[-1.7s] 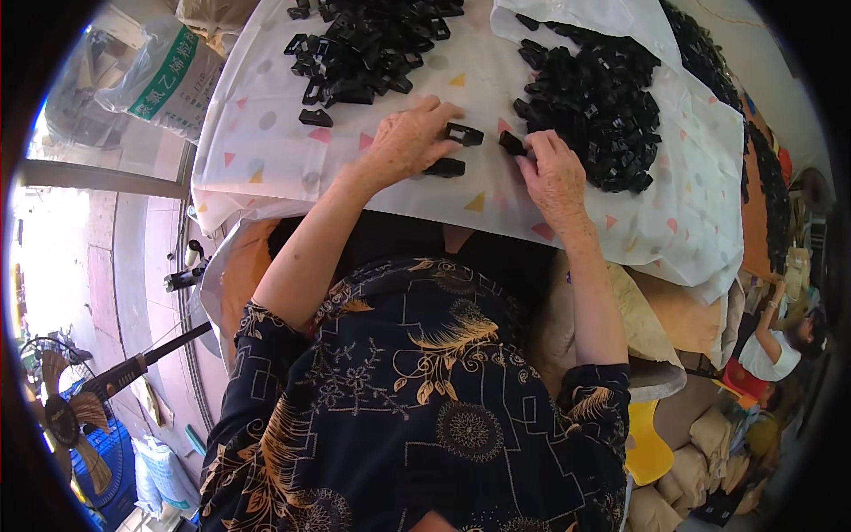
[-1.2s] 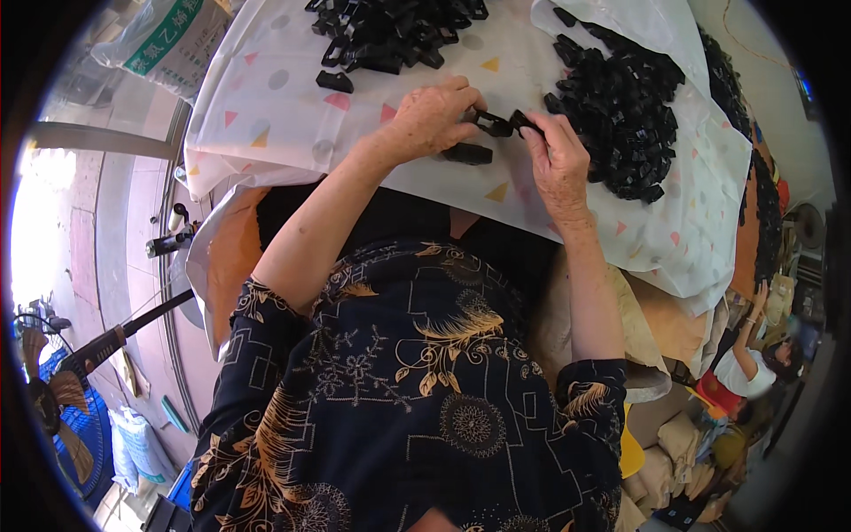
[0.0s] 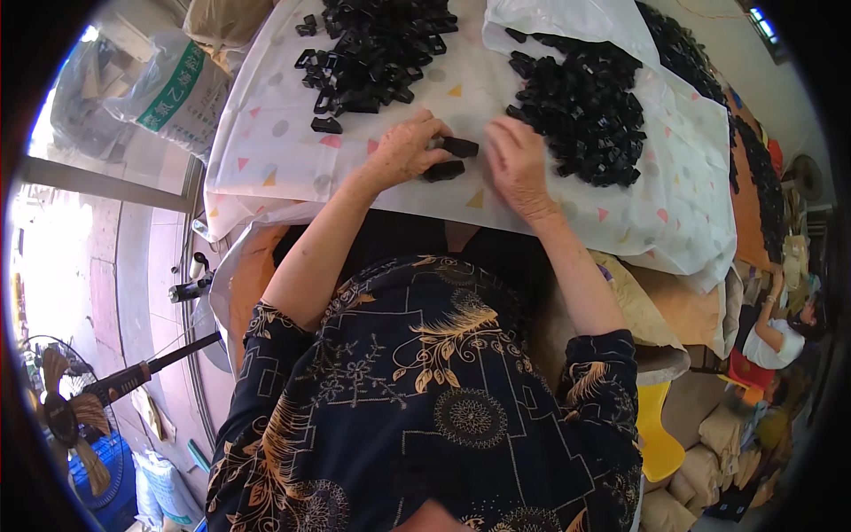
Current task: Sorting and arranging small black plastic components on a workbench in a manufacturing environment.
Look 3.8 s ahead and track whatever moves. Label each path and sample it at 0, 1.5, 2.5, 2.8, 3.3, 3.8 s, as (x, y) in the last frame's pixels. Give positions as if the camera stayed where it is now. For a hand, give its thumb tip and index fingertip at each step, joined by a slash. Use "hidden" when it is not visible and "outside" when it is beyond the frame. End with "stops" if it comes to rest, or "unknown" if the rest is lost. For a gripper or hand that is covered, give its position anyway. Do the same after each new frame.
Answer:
black plastic buckle frame: hidden (374, 125) (464, 123) (461, 123) (481, 126) (481, 126)
black plastic buckle insert: hidden (516, 134) (481, 131) hidden hidden hidden
left hand: (446, 154)/(446, 136) (367, 127)/(367, 113) (460, 148)/(464, 128) (459, 149)/(463, 128) (379, 117)/(379, 93) (348, 98)/(356, 78)
right hand: (494, 147)/(487, 127) (522, 144)/(521, 126) (488, 141)/(480, 123) (489, 145)/(477, 126) (524, 143)/(524, 117) (525, 130)/(523, 112)

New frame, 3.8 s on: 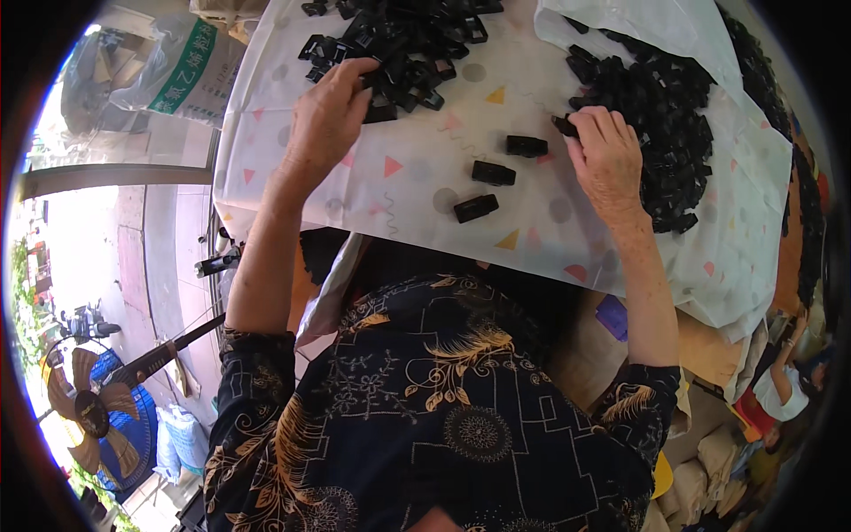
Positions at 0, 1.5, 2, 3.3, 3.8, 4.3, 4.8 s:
black plastic buckle frame: (371, 77) (510, 105) (514, 103) hidden hidden hidden hidden
black plastic buckle insert: (565, 126) (526, 106) hidden hidden hidden hidden hidden
black plastic buckle insert: hidden hidden hidden (581, 130) (585, 133) (538, 144) (496, 151)
left hand: (363, 93)/(372, 69) (497, 118)/(503, 92) (503, 116)/(503, 83) (377, 227)/(398, 201) (324, 193)/(321, 170) (472, 161)/(481, 141) (466, 171)/(467, 142)
right hand: (575, 139)/(574, 119) (537, 114)/(527, 94) (554, 125)/(526, 96) (594, 147)/(591, 116) (597, 141)/(593, 120) (547, 158)/(544, 135) (506, 161)/(495, 138)

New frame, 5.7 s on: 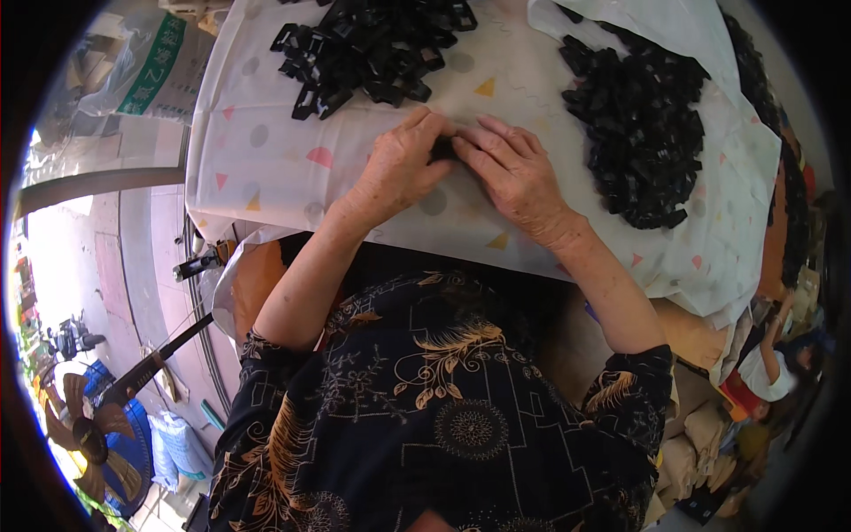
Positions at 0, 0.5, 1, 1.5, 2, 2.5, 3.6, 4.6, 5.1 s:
black plastic buckle frame: (444, 146) (479, 183) stops
black plastic buckle frame: hidden hidden (412, 109) (478, 109) (475, 108) (468, 109) (484, 150) stops
black plastic buckle insert: hidden hidden (545, 110) (534, 119) (491, 112) hidden hidden hidden hidden
black plastic buckle frame: hidden hidden hidden hidden hidden hidden (507, 90) (480, 109) (488, 118)
black plastic buckle insert: hidden hidden hidden hidden hidden hidden (541, 99) (496, 111) hidden
left hand: (448, 160)/(452, 131) (381, 100)/(374, 72) (410, 113)/(397, 98) (469, 117)/(467, 86) (470, 126)/(470, 98) (470, 120)/(466, 92) (490, 90)/(490, 67) (466, 120)/(470, 95) (473, 126)/(478, 102)
right hand: (483, 165)/(463, 143) (567, 125)/(569, 103) (555, 119)/(557, 102) (539, 130)/(535, 110) (506, 119)/(492, 97) (502, 134)/(482, 98) (543, 106)/(534, 91) (516, 120)/(500, 96) (519, 137)/(500, 103)

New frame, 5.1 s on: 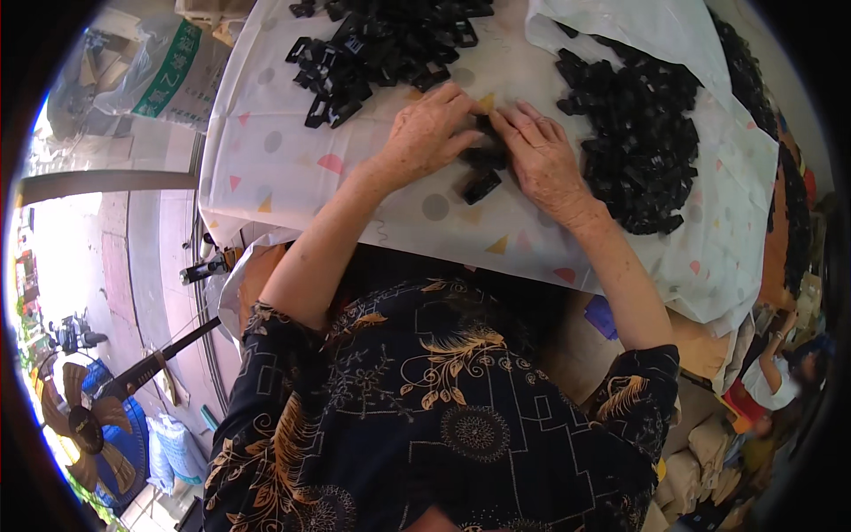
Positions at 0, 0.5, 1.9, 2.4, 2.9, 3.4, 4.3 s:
black plastic buckle frame: (487, 128) (501, 147) stops
black plastic buckle frame: hidden hidden (503, 102) (524, 135) (535, 120) (524, 113) (502, 100)
black plastic buckle insert: hidden (562, 100) (542, 117) (554, 85) (567, 87) (577, 91) (521, 120)
left hand: (474, 137)/(478, 115) (376, 59)/(393, 53) (507, 81)/(513, 88) (509, 114)/(526, 109) (521, 114)/(545, 111) (527, 150)/(534, 128) (481, 116)/(480, 81)
right hand: (517, 148)/(499, 115) (573, 110)/(570, 92) (553, 130)/(557, 118) (557, 100)/(564, 91) (565, 99)/(571, 91) (577, 90)/(583, 83) (550, 123)/(531, 103)

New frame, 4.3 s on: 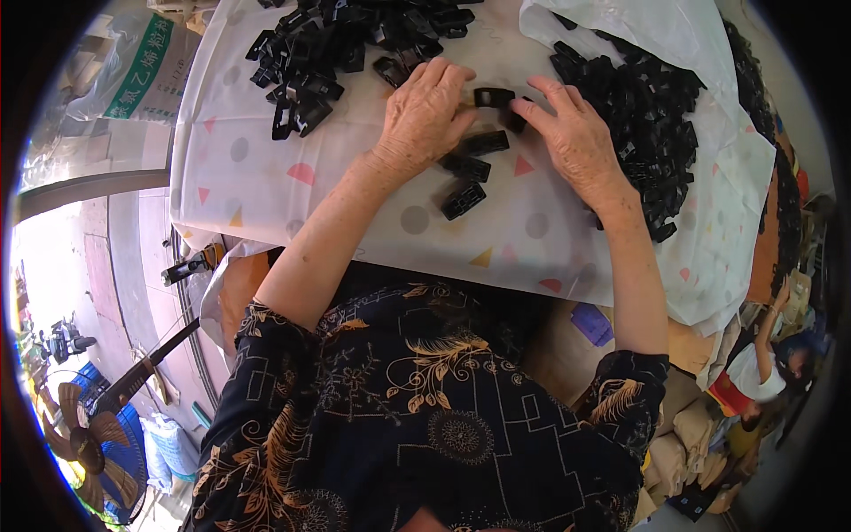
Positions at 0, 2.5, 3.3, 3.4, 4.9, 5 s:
black plastic buckle frame: (493, 97) (491, 162) stops
black plastic buckle frame: hidden (396, 70) (480, 88) (479, 87) (492, 103) (498, 146)
left hand: (470, 112)/(470, 75) (379, 70)/(391, 53) (476, 82)/(479, 76) (476, 86)/(477, 76) (440, 92)/(444, 67) (408, 71)/(413, 49)
right hand: (544, 122)/(525, 101) (587, 99)/(583, 87) (534, 111)/(529, 89) (536, 109)/(532, 88) (514, 123)/(501, 88) (560, 109)/(555, 78)

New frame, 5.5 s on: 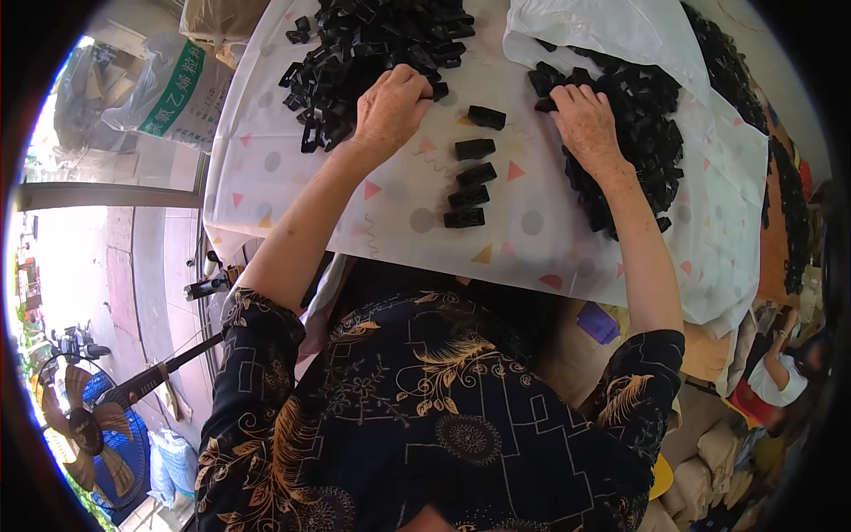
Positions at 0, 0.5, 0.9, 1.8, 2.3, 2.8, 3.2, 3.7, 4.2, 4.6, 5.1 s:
black plastic buckle frame: (436, 90) (493, 86) (492, 135) (475, 117) (474, 118) (491, 126) stops
black plastic buckle insert: (545, 105) (533, 107) (516, 142) (493, 121) hidden hidden hidden hidden hidden hidden hidden
black plastic buckle frame: hidden hidden hidden hidden hidden hidden (430, 67) (491, 100) (486, 110) (490, 112) (493, 107)
black plastic buckle insert: hidden hidden hidden hidden hidden hidden hidden (532, 111) (524, 104) (530, 115) (507, 106)
left hand: (423, 101)/(426, 92) (486, 99)/(484, 90) (476, 148)/(483, 140) (470, 138)/(471, 114) (472, 140)/(472, 116) (425, 59)/(412, 41) (428, 73)/(422, 61) (479, 106)/(481, 89) (481, 123)/(479, 96) (480, 124)/(477, 98) (492, 125)/(488, 99)
right hand: (555, 112)/(558, 101) (542, 121)/(537, 95) (527, 157)/(512, 126) (501, 128)/(493, 105) (513, 137)/(489, 112) (549, 88)/(553, 73) (549, 101)/(551, 86) (536, 120)/(530, 95) (555, 121)/(521, 102) (541, 120)/(531, 96) (518, 115)/(507, 96)

